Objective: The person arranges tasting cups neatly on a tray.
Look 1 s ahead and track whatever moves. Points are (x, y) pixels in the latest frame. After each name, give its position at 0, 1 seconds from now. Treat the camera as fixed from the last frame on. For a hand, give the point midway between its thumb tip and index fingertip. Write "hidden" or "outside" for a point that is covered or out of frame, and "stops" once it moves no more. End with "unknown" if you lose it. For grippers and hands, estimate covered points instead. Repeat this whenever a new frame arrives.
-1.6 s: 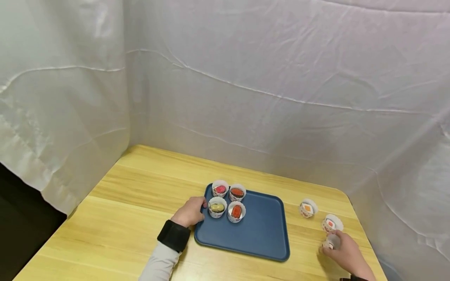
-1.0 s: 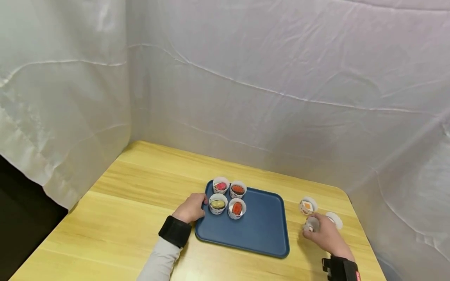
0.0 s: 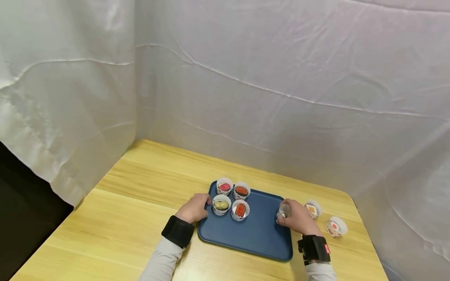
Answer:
white paper cup with a small white item: (283, 212) (261, 196)
right hand: (276, 214) (256, 199)

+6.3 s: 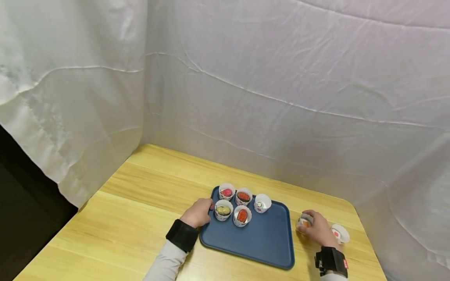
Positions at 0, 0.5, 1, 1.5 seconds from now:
white paper cup with an orange-and-white square piece: (305, 223) (300, 223) (299, 223) (284, 221)
right hand: (298, 221) (292, 222) (291, 222) (278, 220)

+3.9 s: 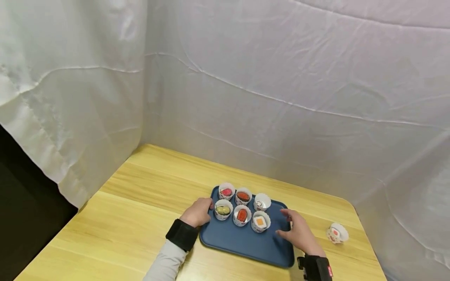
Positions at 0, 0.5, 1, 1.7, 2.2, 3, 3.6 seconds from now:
white paper cup with a red-and-white square piece: (337, 233) (337, 233) (337, 233) (337, 233) (333, 230) (323, 230) (300, 221)
right hand: (277, 222) (311, 220) (332, 224) (328, 227) (328, 231) (317, 226) (296, 220)

